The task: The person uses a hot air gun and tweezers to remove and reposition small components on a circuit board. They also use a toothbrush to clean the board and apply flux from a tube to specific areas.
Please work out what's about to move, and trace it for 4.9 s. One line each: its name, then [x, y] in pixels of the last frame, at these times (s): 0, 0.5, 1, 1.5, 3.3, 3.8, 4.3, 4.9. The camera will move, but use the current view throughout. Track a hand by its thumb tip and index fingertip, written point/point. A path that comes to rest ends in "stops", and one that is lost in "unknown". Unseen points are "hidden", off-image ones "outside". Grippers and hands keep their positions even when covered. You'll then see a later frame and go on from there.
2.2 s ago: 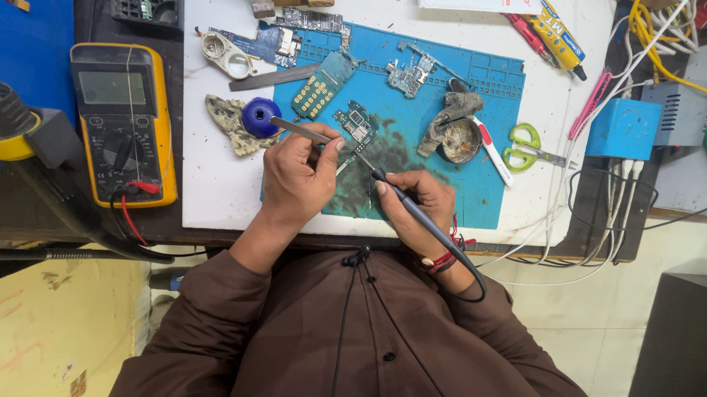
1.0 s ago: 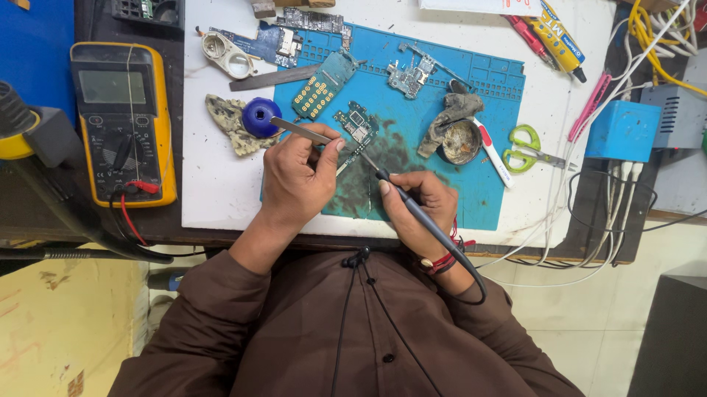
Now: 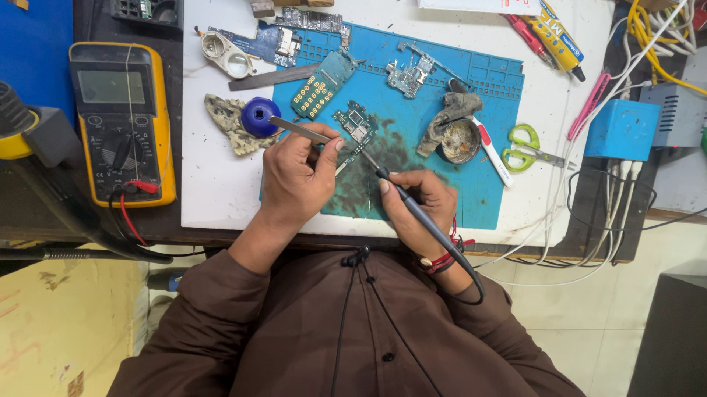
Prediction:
grey soldering iron: [419, 212] [419, 213] [417, 213] [417, 212] [409, 281] hidden hidden outside
metal tweezers: [308, 132] [309, 134] [308, 133] [308, 133] [257, 144] [134, 307] [196, 266] [555, 231]
left hand: [339, 139]/[334, 138] [340, 140]/[335, 138] [340, 139]/[334, 138] [340, 139]/[334, 138] [304, 141]/[296, 124] [182, 276]/[167, 267] [237, 249]/[228, 238] [442, 222]/[444, 211]
right hand: [385, 182]/[395, 179] [386, 183]/[394, 179] [384, 183]/[394, 180] [385, 181]/[394, 178] [368, 184]/[385, 179] unknown

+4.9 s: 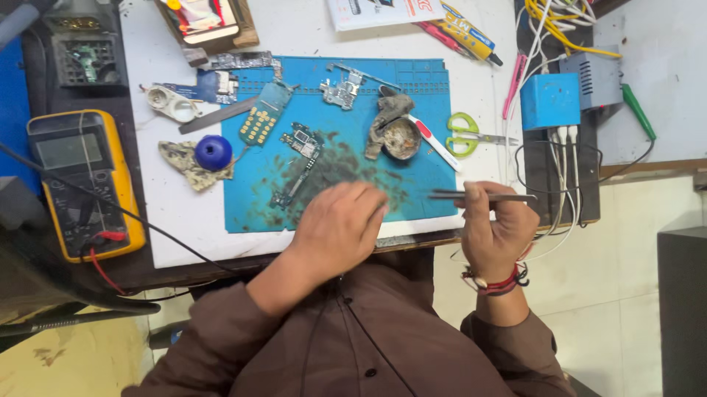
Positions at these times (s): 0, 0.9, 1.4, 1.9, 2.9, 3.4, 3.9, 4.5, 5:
metal tweezers: [483, 196] [471, 178] [476, 165] [480, 166] [362, 203] [337, 207] [334, 208] [350, 193] [369, 190]
tiny silver component: hidden [424, 148] [425, 146] [428, 147] [322, 164] [301, 162] [299, 162] hidden hidden
left hand: [382, 212]/[382, 201] [405, 184]/[412, 152] [409, 184]/[416, 148] [412, 187]/[414, 158] [305, 195]/[295, 179] [303, 195]/[292, 177] [306, 195]/[299, 167] [305, 197]/[300, 169] [40, 285]/outside
right hand: [465, 183]/[460, 183] [449, 167]/[454, 159] [457, 156]/[457, 152] [462, 155]/[461, 152] [348, 195]/[344, 187] [329, 198]/[317, 187] [325, 200]/[314, 189] [331, 187]/[337, 175] [348, 182]/[355, 168]

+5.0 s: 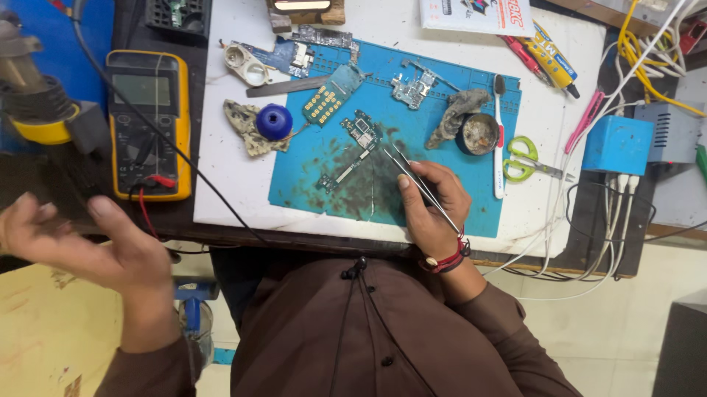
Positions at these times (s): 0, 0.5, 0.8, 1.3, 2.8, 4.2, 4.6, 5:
metal tweezers: [424, 192] [413, 205] [324, 214] [317, 195] [424, 175] [419, 196] [419, 196] [426, 199]
black and yellow hot air gun: [49, 129] [12, 111] [276, 111] [341, 140] [284, 201] [324, 182] stops
green L-shaped circuit board: [360, 142] [360, 142] [360, 142] hidden [374, 158] stops
left hand: [103, 210]/[44, 203] [88, 201]/[59, 193] [238, 201]/[200, 178] [310, 244]/[282, 183] [230, 200]/[251, 191] [282, 172]/[286, 183] stops
right hand: [405, 179]/[415, 167] [397, 198]/[394, 184] [328, 231]/[320, 226] [296, 212]/[282, 177] [409, 165]/[417, 146] [392, 185]/[397, 177] [392, 186]/[397, 177] [404, 186]/[409, 182]

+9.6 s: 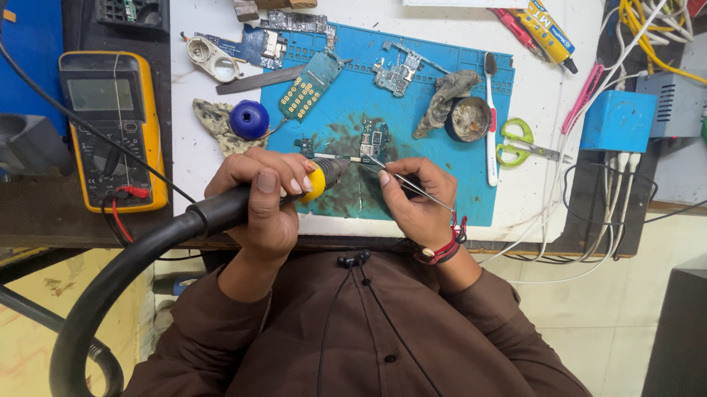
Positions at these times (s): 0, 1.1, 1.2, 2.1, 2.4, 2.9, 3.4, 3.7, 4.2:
metal tweezers: [411, 183] [415, 182] [415, 181] [410, 179] [412, 180] [414, 180] [412, 175] [418, 171] [413, 169]
black and yellow hot air gun: [312, 181] [313, 181] [312, 182] [312, 184] [312, 184] [312, 182] [306, 187] [304, 190] [303, 195]
right hand: [385, 174]/[391, 169] [390, 171]/[395, 165] [390, 168]/[396, 161] [385, 170]/[391, 161] [386, 170]/[392, 163] [387, 169]/[394, 162] [389, 169]/[396, 152] stops

